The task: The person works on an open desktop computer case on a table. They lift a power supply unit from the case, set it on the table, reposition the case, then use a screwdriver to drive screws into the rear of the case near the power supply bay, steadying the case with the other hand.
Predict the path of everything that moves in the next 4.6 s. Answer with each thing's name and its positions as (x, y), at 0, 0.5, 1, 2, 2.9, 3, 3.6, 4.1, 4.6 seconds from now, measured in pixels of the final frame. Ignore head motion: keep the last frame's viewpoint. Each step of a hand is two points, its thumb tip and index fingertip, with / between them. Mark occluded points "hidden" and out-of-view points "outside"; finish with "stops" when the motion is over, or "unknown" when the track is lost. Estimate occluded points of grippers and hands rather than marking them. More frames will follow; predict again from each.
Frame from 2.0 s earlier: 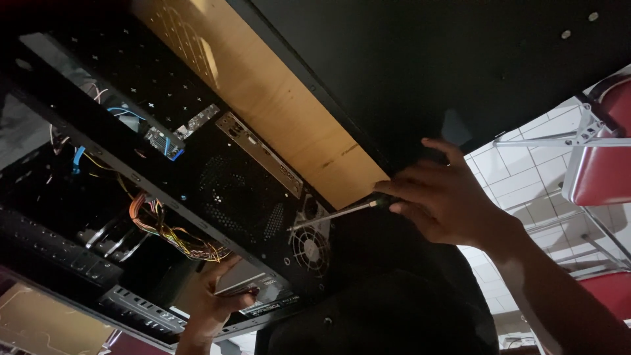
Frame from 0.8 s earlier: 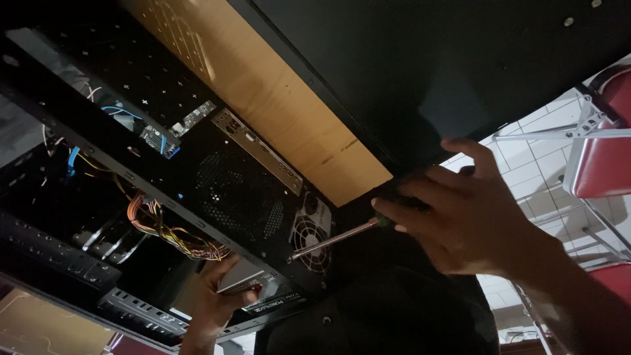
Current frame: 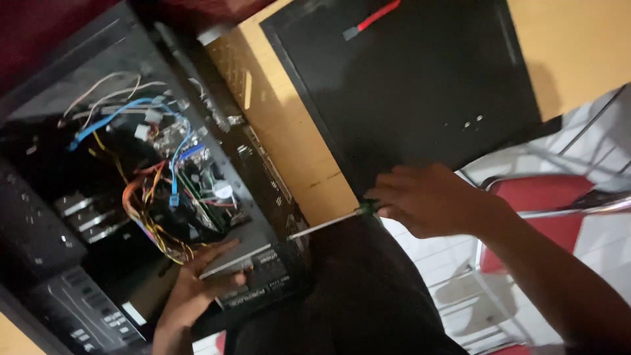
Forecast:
screwdriver with green and black handle: (357, 212) (347, 206) (349, 204) (350, 198) (347, 213) (346, 215) (345, 215) (344, 212) (344, 208)
right hand: (381, 218)/(369, 196) (375, 210)/(362, 187) (375, 211)/(366, 189) (373, 203)/(360, 182) (372, 229)/(362, 206) (378, 232)/(361, 203) (379, 233)/(361, 203) (371, 211)/(365, 200) (380, 213)/(362, 190)

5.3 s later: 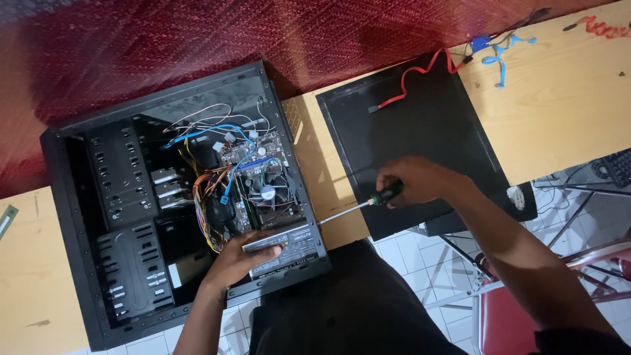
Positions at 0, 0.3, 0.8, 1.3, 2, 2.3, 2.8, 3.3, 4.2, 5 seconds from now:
right hand: (389, 207)/(381, 190) (386, 199)/(379, 190) (387, 206)/(383, 192) (391, 212)/(382, 192) (396, 221)/(383, 192) (387, 207)/(384, 197) (386, 216)/(373, 192) (382, 207)/(384, 207) (387, 208)/(388, 201) (392, 223)/(383, 211)

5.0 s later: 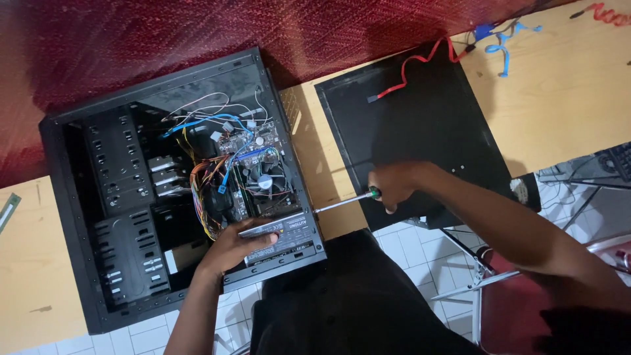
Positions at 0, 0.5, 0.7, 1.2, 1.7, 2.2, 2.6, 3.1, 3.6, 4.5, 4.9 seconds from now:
screwdriver with green and black handle: (364, 196) (365, 191) (387, 169) (447, 222) (456, 205) (419, 174) (407, 220) (415, 240) (416, 250) (415, 262) (406, 246)
small silver screw: hidden hidden hidden hidden hidden hidden hidden (352, 243) (353, 264) (363, 261) (358, 237)
left hand: (276, 243)/(275, 223) (275, 240)/(267, 223) (269, 243)/(262, 225) (287, 277)/(259, 213) (285, 277)/(269, 223) (338, 274)/(336, 262) (398, 266)/(406, 253) (353, 254)/(355, 252) (352, 266)/(348, 259) (362, 266)/(357, 252) (351, 263)/(332, 244)
right hand: (389, 211)/(381, 200) (388, 190)/(381, 180) (406, 159)/(412, 154) (431, 236)/(428, 241) (441, 209)/(443, 216) (408, 186)/(411, 190) (397, 253)/(397, 251) (426, 253)/(399, 229) (434, 260)/(405, 238) (433, 263)/(417, 268) (421, 255)/(404, 251)

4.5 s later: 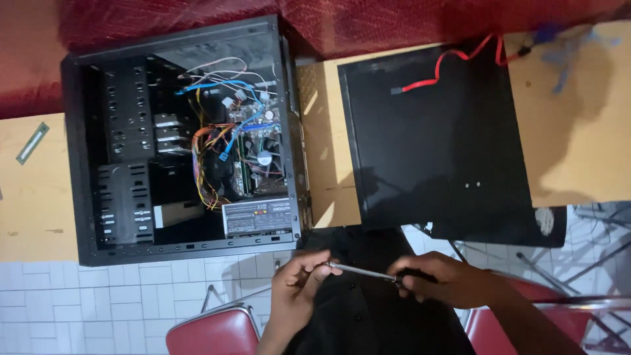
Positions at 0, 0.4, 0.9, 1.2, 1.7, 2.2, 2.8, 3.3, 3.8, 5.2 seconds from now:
screwdriver with green and black handle: (386, 277) (385, 257) (366, 240) (364, 241) (361, 238) (365, 231) (358, 230) (362, 231) stops
small silver screw: (330, 263) (340, 236) (314, 233) (314, 237) (313, 236) (314, 233) hidden hidden hidden hidden
left hand: (326, 268)/(327, 253) (315, 264)/(299, 240) (276, 258)/(226, 206) (277, 254)/(237, 204) (277, 256)/(236, 206) (282, 251)/(237, 205) (276, 250)/(231, 206) (276, 250)/(230, 206) (264, 258)/(237, 213) (259, 258)/(239, 214)
right hand: (403, 284)/(388, 283) (397, 271)/(383, 261) (377, 249)/(364, 235) (375, 250)/(362, 236) (374, 248)/(363, 233) (377, 244)/(369, 229) (376, 244)/(366, 226) (374, 239)/(366, 223) (375, 245)/(376, 234) (377, 243)/(371, 222)

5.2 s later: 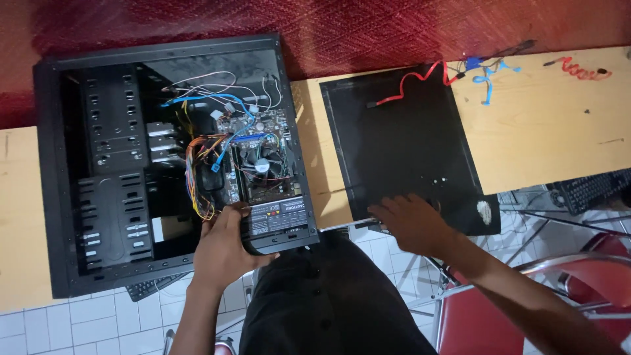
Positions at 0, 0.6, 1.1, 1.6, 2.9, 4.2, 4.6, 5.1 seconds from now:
right hand: (383, 228)/(374, 211) (380, 232)/(378, 223) (380, 227)/(384, 222) (382, 234)/(386, 218) (383, 217)/(382, 217) (384, 240)/(371, 217) (375, 228)/(375, 211) (386, 244)/(374, 220)

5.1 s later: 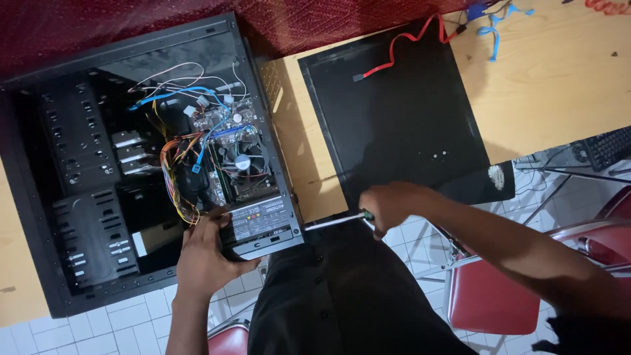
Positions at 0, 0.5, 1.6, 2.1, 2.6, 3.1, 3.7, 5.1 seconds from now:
right hand: (375, 237)/(364, 211) (365, 223)/(363, 203) (364, 223)/(365, 202) (371, 223)/(370, 205) (373, 223)/(372, 216) (372, 233)/(376, 215) (362, 225)/(372, 208) (370, 222)/(369, 204)

